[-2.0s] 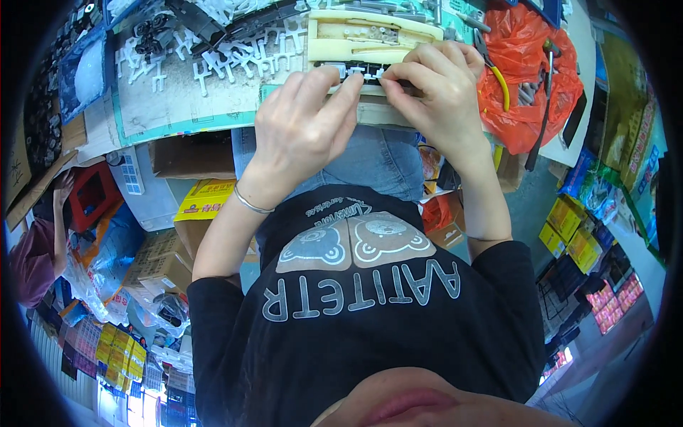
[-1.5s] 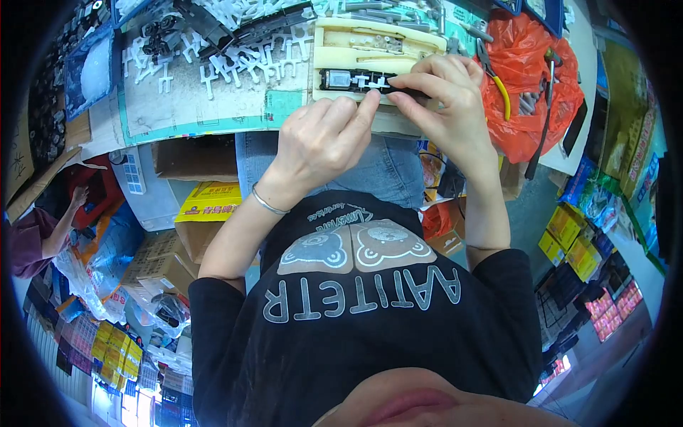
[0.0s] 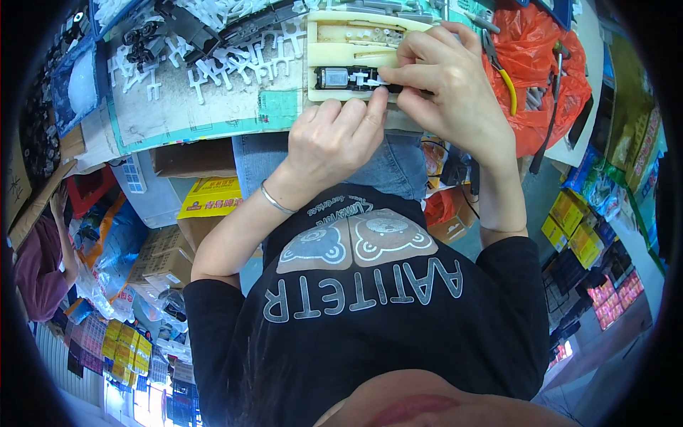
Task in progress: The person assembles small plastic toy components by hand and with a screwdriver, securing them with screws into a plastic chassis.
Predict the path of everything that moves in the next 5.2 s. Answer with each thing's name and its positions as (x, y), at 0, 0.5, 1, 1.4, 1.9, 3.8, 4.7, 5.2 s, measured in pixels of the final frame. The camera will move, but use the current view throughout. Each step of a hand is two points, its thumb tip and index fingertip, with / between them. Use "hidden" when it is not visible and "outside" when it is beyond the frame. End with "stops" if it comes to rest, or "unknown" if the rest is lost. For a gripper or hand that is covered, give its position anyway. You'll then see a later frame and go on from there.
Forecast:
gray plastic rod: (483, 23) (482, 25) (480, 23) (433, 21) (410, 6) (378, 85) (405, 83) (407, 81)
white forked plastic piece: hidden hidden (248, 61) (247, 56) (74, 92) (342, 87) (375, 76) (380, 76)
left hand: (371, 117)/(387, 94) (250, 78)/(241, 53) (243, 73)/(242, 54) (247, 63)/(249, 54) (73, 100)/(72, 94) (331, 98)/(336, 73) (353, 101)/(364, 80) (353, 100)/(371, 79)
right hand: (404, 89)/(397, 78) (486, 31)/(482, 17) (471, 26)/(474, 6) (418, 33)/(420, 7) (412, 22)/outside (399, 111)/(401, 78) (415, 108)/(418, 90) (416, 98)/(422, 79)

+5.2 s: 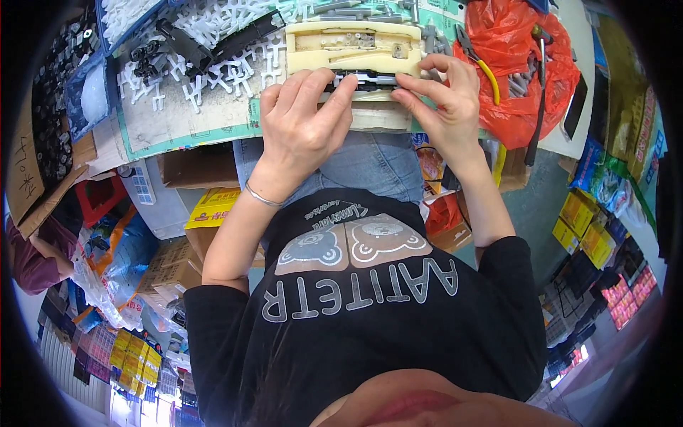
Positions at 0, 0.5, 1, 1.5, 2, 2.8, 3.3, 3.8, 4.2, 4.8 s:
black plastic cover shell: (248, 35) (253, 27) (297, 71) (358, 84) (368, 82) (369, 78) (369, 82) (348, 78) (355, 76) (358, 78)
small yellow-faced hammer: (542, 83) (542, 83) (542, 83) (542, 83) (546, 53) (468, 95) (463, 102) (384, 83) (382, 95) (324, 104)
left hand: (339, 103)/(352, 82) (245, 45)/(236, 14) (299, 96)/(258, 57) (334, 101)/(345, 81) (353, 101)/(357, 80) (348, 92)/(349, 78) (348, 95)/(355, 74) (363, 139)/(365, 118) (363, 139)/(361, 135) (364, 142)/(364, 131)
right hand: (399, 98)/(403, 78) (423, 66)/(427, 44) (345, 73)/(319, 34) (479, 61)/(501, 36) (541, 44)/(552, 39) (452, 90)/(451, 61) (454, 97)/(452, 69) (378, 83)/(369, 57) (379, 89)/(370, 52) (309, 86)/(301, 53)

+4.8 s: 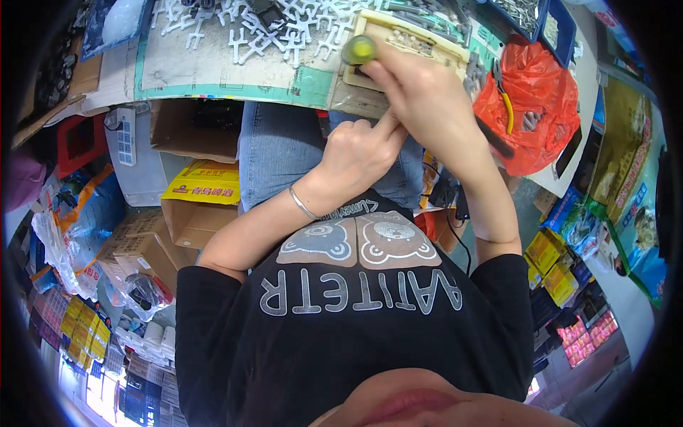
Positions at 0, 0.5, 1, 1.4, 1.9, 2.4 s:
black plastic chassis half: hidden hidden hidden (413, 72) (391, 69) (392, 69)
black plastic cover shell: (400, 78) (404, 80) (413, 80) (408, 72) (381, 65) (389, 67)
small yellow-faced hammer: (411, 85) (564, 118) (551, 139) stops
yellow-handled pliers: (502, 94) (502, 94) (506, 95) (495, 92) (483, 117) (439, 108)
left hand: (387, 139)/(389, 129) (372, 137)/(386, 129) (403, 90)/(413, 63) (416, 60)/(425, 54) (410, 70)/(413, 44) (391, 76)/(403, 48)
right hand: (374, 68)/(373, 37) (562, 103)/(571, 110) (509, 106)/(517, 101) (484, 103)/(493, 115) (442, 156)/(453, 152) (408, 139)/(424, 135)

